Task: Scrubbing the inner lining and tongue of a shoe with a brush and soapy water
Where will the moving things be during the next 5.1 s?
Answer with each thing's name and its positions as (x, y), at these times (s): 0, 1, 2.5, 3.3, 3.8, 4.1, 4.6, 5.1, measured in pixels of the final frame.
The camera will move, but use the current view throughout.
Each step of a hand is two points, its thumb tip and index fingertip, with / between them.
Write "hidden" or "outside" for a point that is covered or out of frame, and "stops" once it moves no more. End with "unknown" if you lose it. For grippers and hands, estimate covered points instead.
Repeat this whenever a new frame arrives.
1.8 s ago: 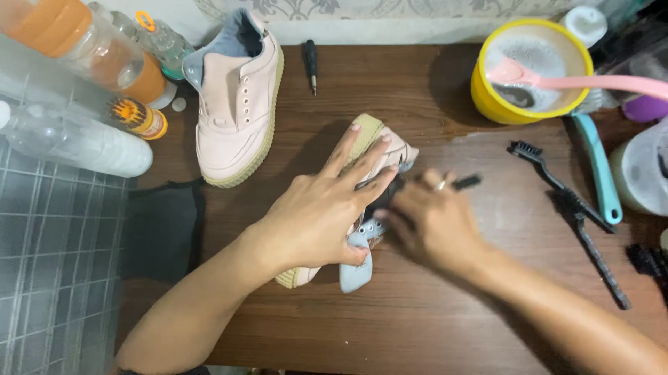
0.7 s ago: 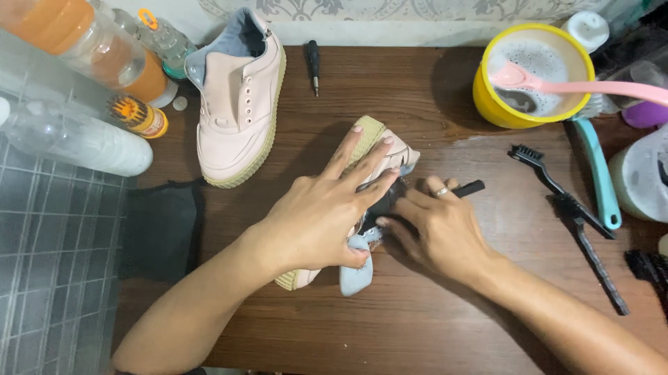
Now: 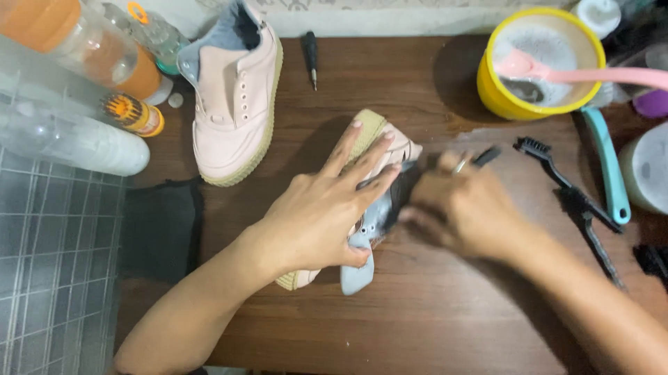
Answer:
pale pink sneaker with blue lining: (352, 195) (352, 194) (348, 196) (349, 186) (363, 201) (359, 213) (357, 204) (358, 193)
black scrubbing brush: (444, 184) (441, 189) (488, 163) (620, 87) (619, 76) (536, 145) (455, 190) (427, 221)
left hand: (363, 257)/(396, 166) (360, 255)/(395, 166) (378, 245)/(396, 156) (366, 261)/(381, 222) (358, 220)/(362, 195) (361, 224)/(366, 199) (350, 208)/(366, 201) (361, 195)/(372, 194)
right hand: (402, 216)/(424, 209) (400, 223)/(419, 214) (436, 170)/(459, 165) (588, 79)/(588, 78) (615, 82)/(606, 70) (513, 151)/(498, 143) (449, 218)/(427, 197) (398, 248)/(407, 217)

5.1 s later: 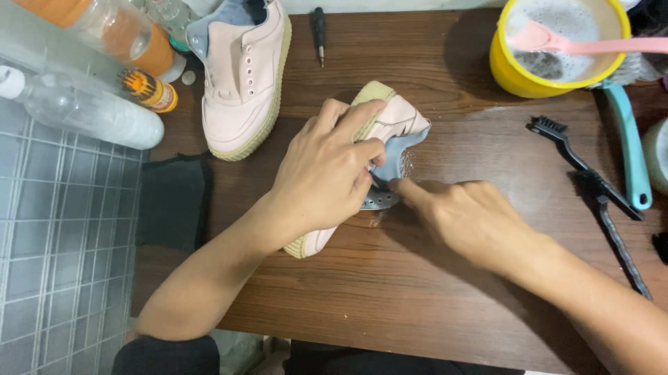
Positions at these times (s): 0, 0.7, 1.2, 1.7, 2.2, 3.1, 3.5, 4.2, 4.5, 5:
black scrubbing brush: (428, 198) (395, 238) (392, 235) hidden hidden hidden (395, 233) (391, 219) (391, 236) (389, 234)
right hand: (398, 224)/(408, 194) (405, 256)/(379, 220) (406, 251)/(377, 222) (393, 236)/(385, 192) (413, 221)/(380, 187) (413, 232)/(386, 218) (413, 247)/(379, 218) (402, 239)/(374, 203) (407, 252)/(377, 217) (403, 254)/(376, 217)

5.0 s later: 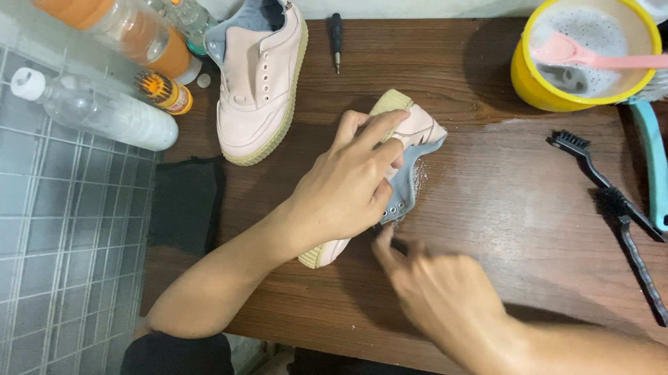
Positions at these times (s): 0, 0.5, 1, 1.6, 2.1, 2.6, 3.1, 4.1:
black scrubbing brush: (401, 247) (400, 253) (399, 237) (400, 248) (401, 248) (403, 246) (401, 253) (637, 81)
right hand: (415, 268)/(388, 229) (414, 273)/(392, 239) (413, 255)/(389, 215) (402, 267)/(390, 234) (410, 265)/(393, 228) (419, 266)/(387, 224) (409, 270)/(392, 236) (642, 96)/(626, 61)

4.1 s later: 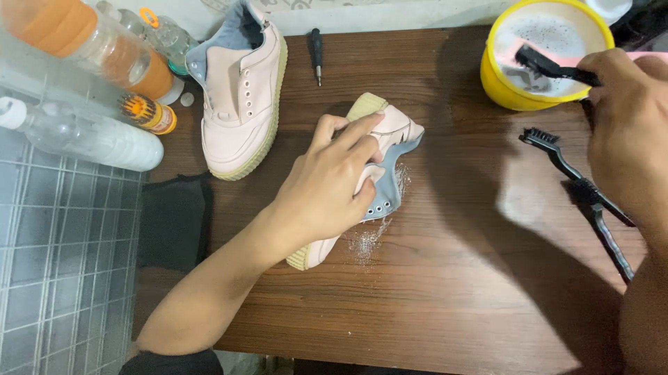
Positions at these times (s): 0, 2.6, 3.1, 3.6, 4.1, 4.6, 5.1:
pale pink sneaker with blue lining: (355, 177) (367, 179) (365, 178) (371, 173) (392, 142) (385, 143) (387, 155)
left hand: (369, 178)/(370, 167) (303, 180)/(322, 149) (338, 173)/(306, 167) (339, 166)/(307, 159) (354, 156)/(331, 137) (333, 180)/(348, 140) (384, 184)/(382, 121)

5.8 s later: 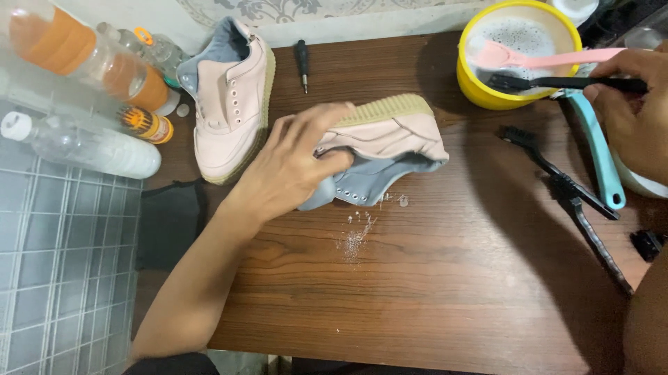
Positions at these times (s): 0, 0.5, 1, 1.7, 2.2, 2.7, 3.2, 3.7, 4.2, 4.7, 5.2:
pale pink sneaker with blue lining: (360, 149) (346, 137) (352, 157) (375, 189) (376, 186) stops
black scrubbing brush: (579, 82) (590, 29) (527, 110) (445, 163) (441, 163) (444, 165) (424, 179) (420, 184) (416, 192) (411, 197) (411, 197)
left hand: (326, 153)/(334, 159) (336, 189)/(358, 144) (339, 217)/(356, 156) (363, 258)/(383, 199) (364, 258)/(388, 201) (372, 260)/(393, 203) (364, 255)/(385, 192) (363, 252)/(385, 185) stops
right hand: (593, 87)/(594, 81) (618, 55)/(606, 45) (556, 120)/(552, 101) (441, 175)/(437, 172) (444, 170)/(440, 172) (445, 177)/(445, 176) (438, 178)/(439, 182) (442, 183)/(439, 182) (437, 186)/(436, 187) (432, 190)/(434, 196) (433, 190)/(429, 190)

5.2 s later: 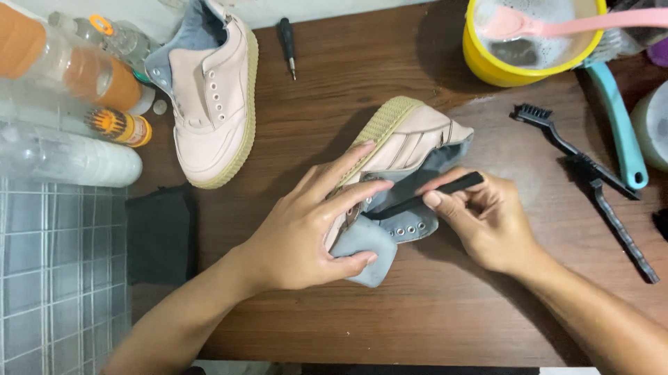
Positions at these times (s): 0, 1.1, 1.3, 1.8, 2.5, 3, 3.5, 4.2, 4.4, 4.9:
pale pink sneaker with blue lining: (384, 182) (403, 181) (397, 179) (393, 180) (390, 179) (395, 179) (373, 173) (357, 177) (360, 188) (339, 167)
black scrubbing brush: (421, 199) (440, 215) (428, 226) (427, 232) (504, 197) (510, 189) (608, 122) outside outside (591, 125)
left hand: (372, 256)/(388, 184) (387, 262)/(383, 222) (386, 255)/(379, 220) (378, 261)/(368, 225) (373, 266)/(359, 228) (375, 265)/(362, 231) (361, 260)/(343, 206) (345, 254)/(309, 160) (343, 260)/(317, 174) (338, 252)/(293, 170)
right hand: (441, 184)/(436, 184) (456, 211)/(450, 203) (435, 235)/(428, 220) (437, 240)/(427, 225) (474, 209)/(469, 204) (481, 202)/(473, 208) outside/(666, 169) outside outside outside/(665, 113)

